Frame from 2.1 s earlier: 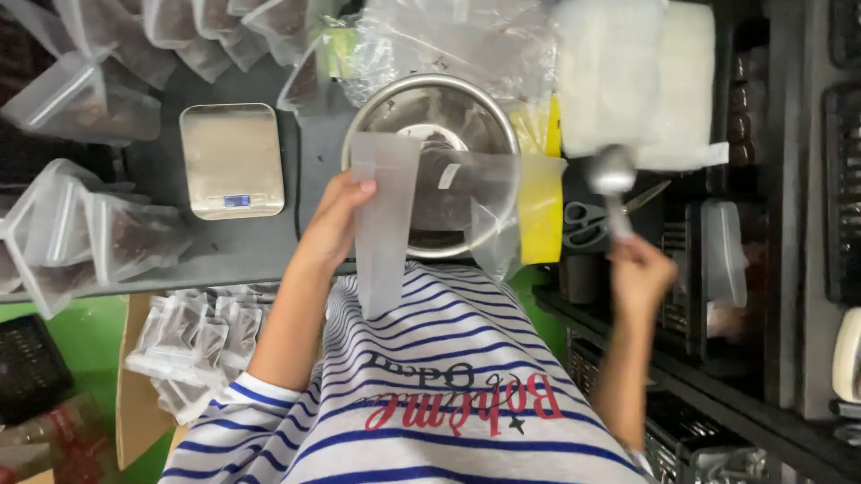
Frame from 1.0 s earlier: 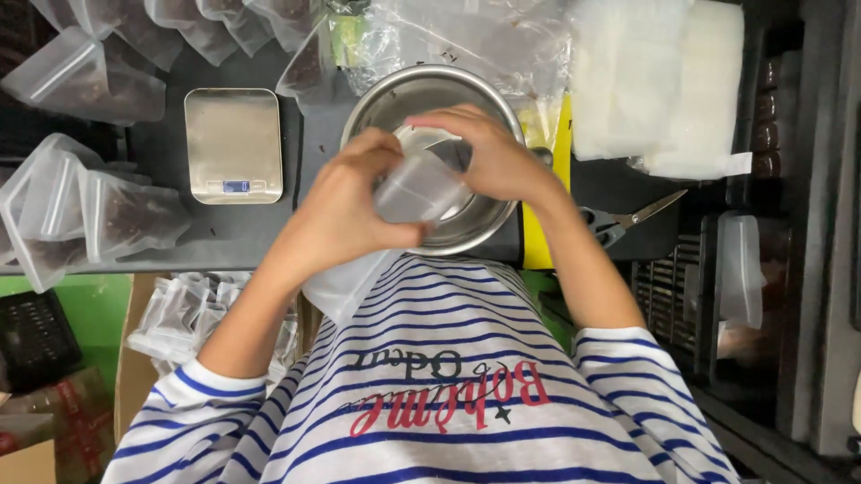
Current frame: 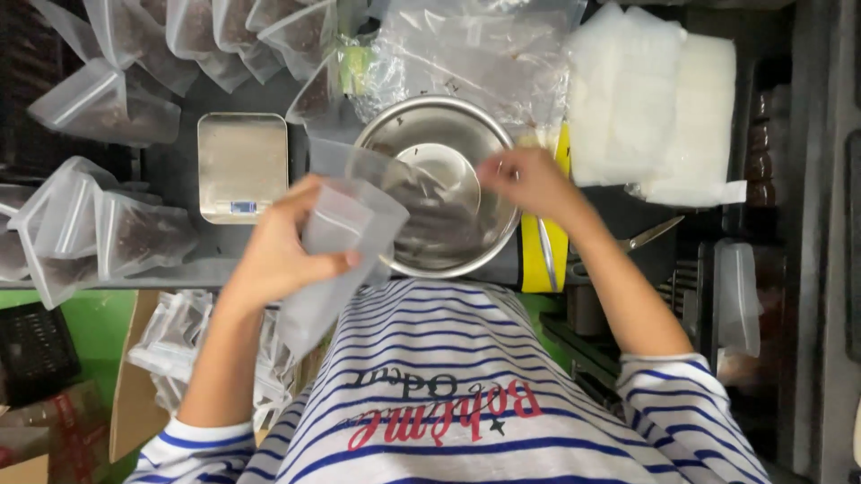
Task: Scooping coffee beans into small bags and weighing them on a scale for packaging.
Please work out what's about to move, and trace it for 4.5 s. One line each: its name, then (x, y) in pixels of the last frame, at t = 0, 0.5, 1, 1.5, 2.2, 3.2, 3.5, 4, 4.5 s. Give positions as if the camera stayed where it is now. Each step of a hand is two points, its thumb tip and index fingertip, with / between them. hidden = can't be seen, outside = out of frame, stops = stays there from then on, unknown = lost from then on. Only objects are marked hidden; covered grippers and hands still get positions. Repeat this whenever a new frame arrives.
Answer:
small frosted zip pouch: (339, 262) (338, 256) (344, 250) (331, 221) (313, 219) (399, 272) (377, 265) (330, 238) (311, 238)
large clear bag of beans: (404, 208) (379, 177) (399, 173) (390, 154) (403, 212) (343, 185) (419, 224) (415, 210) (403, 201)
empty crinkled clear plastic bags: (471, 56) (465, 24) (471, 52) (465, 70) stops
left hand: (359, 262)/(355, 212) (361, 267)/(356, 218) (365, 261)/(363, 217) (344, 222)/(343, 175) (323, 195)/(312, 179) (406, 310)/(422, 231) (392, 303)/(398, 234) (350, 265)/(348, 199) (331, 262)/(327, 198)
right hand: (479, 178)/(483, 176) (447, 80)/(439, 21) (470, 101)/(442, 88) (436, 258)/(434, 162) (473, 212)/(464, 203) (472, 220)/(460, 222) (457, 252)/(460, 205) (499, 228)/(500, 231) (491, 210)/(495, 215)

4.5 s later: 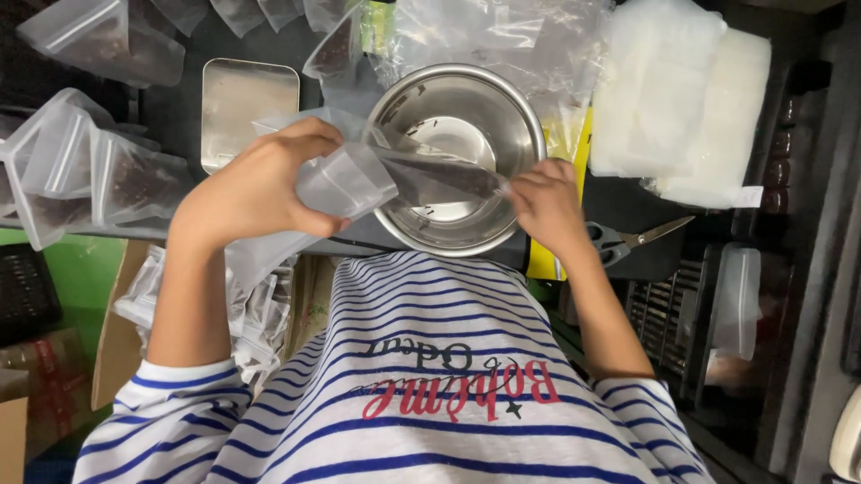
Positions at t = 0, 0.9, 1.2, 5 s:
small frosted zip pouch: (323, 202) (255, 28) (331, 192) (466, 162)
large clear bag of beans: (420, 172) (548, 53) (593, 50) (690, 110)
left hand: (343, 229)/(342, 161) (180, 192)/outside (300, 246)/(338, 81) (484, 211)/(444, 89)
right hand: (506, 191)/(509, 197) (542, 150)/(552, 114) (590, 147)/(597, 108) outside

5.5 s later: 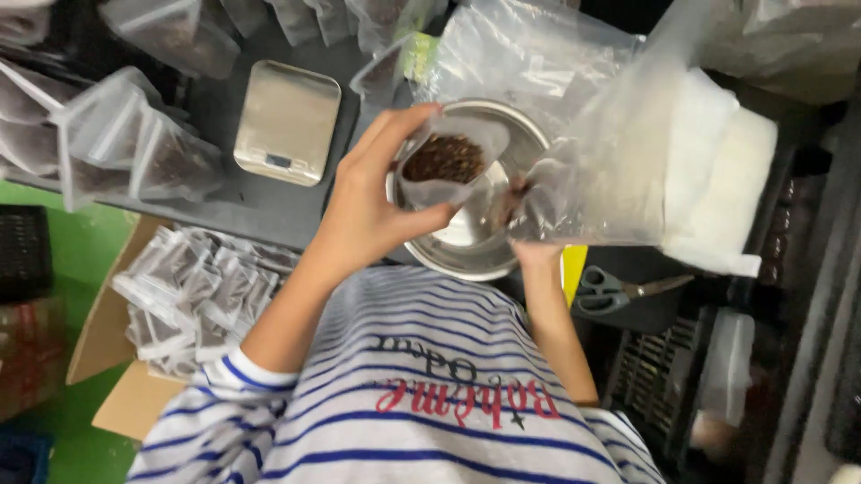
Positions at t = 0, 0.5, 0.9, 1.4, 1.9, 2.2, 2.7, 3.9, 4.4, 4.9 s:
metal spoon: (539, 256) (539, 256) (539, 256) (555, 242) (577, 220) (573, 235) (563, 230) outside (439, 23) (458, 39)
small frosted zip pouch: (447, 161) (265, 122) (263, 117) (263, 117) (263, 117) (263, 117) (263, 117) (286, 24) (427, 47) (404, 42)
large clear bag of beans: (605, 168) (553, 152) (524, 152) (517, 135) (461, 108) (471, 119) (489, 129) (453, 126) (451, 143) (451, 145)
stainless steel bowl: (474, 191) (474, 191) (474, 191) (474, 191) (486, 202) (522, 201) (480, 192) (455, 172) stops
left hand: (446, 201)/(439, 112) (291, 119)/(204, 86) (502, 219)/(498, 194) (462, 196)/(475, 185) (425, 138)/(442, 121) (448, 140)/(455, 121) (465, 148)/(472, 132) (296, 42)/outside (397, 87)/(431, 17) (374, 75)/(404, 14)
right hand: (564, 212)/(543, 197) (525, 192)/(495, 194) (558, 209)/(541, 205) (557, 269)/(567, 269) (538, 232)/(542, 229) (530, 239)/(534, 234) (522, 230)/(527, 236) (438, 39)/(492, 33) (481, 98)/(501, 83) (483, 99)/(500, 85)

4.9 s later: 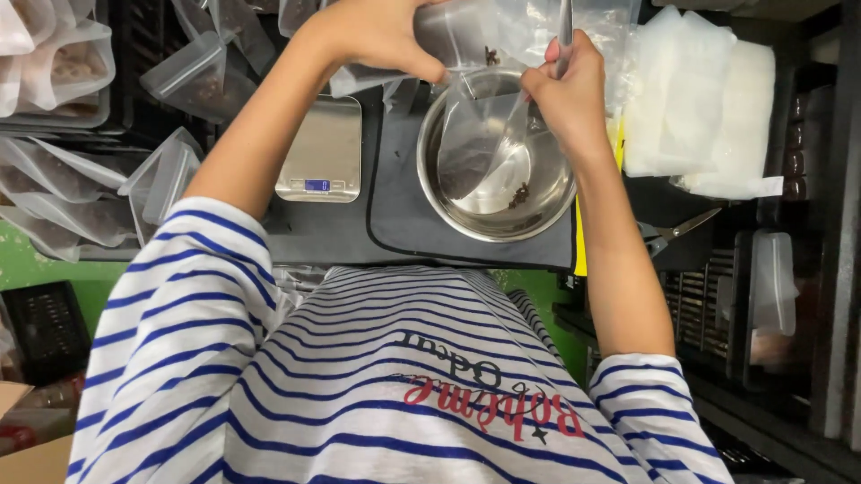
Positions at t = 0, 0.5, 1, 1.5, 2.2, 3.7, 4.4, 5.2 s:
metal spoon: (565, 34) (610, 46) (556, 177) (511, 219) (517, 193) (520, 181) stops
small frosted zip pouch: (451, 40) (305, 107) (288, 134) (288, 134) (288, 134) (416, 249) (300, 315) (217, 359)
left hand: (437, 78)/(448, 13) (326, 120)/(290, 59) (327, 176)/(236, 136) (271, 217)/(190, 195) (316, 146)/(252, 104) (423, 247)/(425, 232) (305, 310)/(308, 312) (203, 354)/(232, 356)
right hand: (534, 79)/(552, 63) (602, 76)/(587, 84) (587, 198)/(583, 188) (536, 236)/(541, 243) (542, 216)/(548, 216) (438, 255)/(444, 237) (318, 295)/(321, 297) (323, 330)/(316, 317)

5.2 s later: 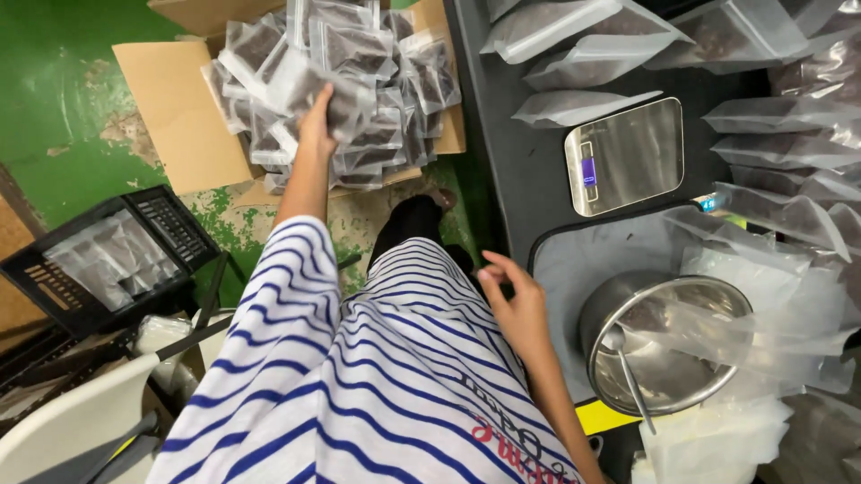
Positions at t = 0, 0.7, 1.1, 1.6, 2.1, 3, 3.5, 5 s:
small frosted zip pouch: hidden hidden (734, 448) outside (701, 379) (672, 313) (625, 266) (699, 345)
left hand: (333, 86)/(327, 107) (429, 215)/(410, 191) (504, 228)/(505, 212) (715, 419)/(758, 360) (641, 359)/(643, 357) (625, 305)/(606, 302) (608, 339)/(602, 343) (697, 278)/(719, 264)
right hand: (483, 275)/(485, 255) (755, 465)/(755, 464) (701, 430)/(719, 457) outside (669, 399)/(684, 389) (656, 345)/(643, 360) (592, 323)/(585, 321) (642, 369)/(688, 367)

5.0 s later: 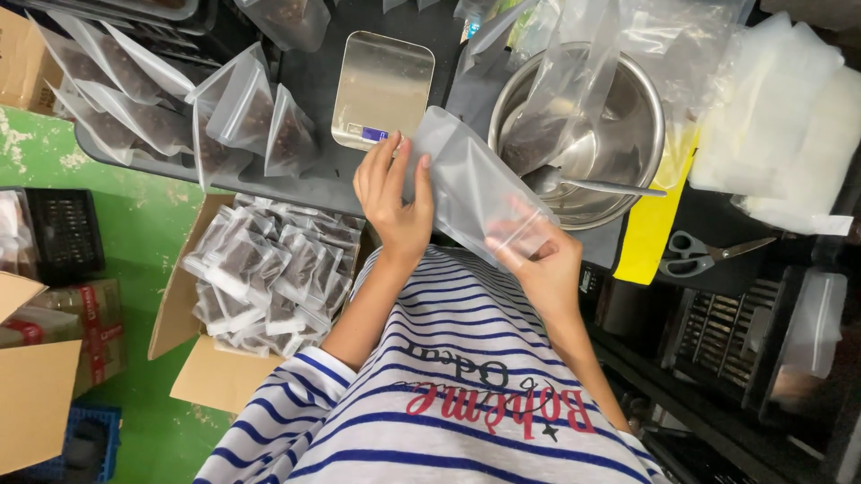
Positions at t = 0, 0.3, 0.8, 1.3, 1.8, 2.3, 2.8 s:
large clear bag of beans: (565, 101) (565, 101) (565, 101) (565, 101) (727, 104) (789, 191) (757, 133)
small frosted zip pouch: (478, 188) (482, 195) (480, 208) (512, 180) (737, 172) (670, 200) (717, 229)
left hand: (425, 157)/(409, 142) (426, 159)/(417, 159) (412, 186)/(405, 187) (526, 212)/(542, 144) (777, 209)/(816, 104) (624, 283)/(729, 124) (680, 286)/(766, 178)
right hand: (481, 243)/(505, 202) (482, 244)/(507, 206) (499, 255)/(520, 215) (593, 216)/(595, 205) (581, 184)/(573, 176) (665, 160)/(648, 139) (665, 192)/(656, 162)

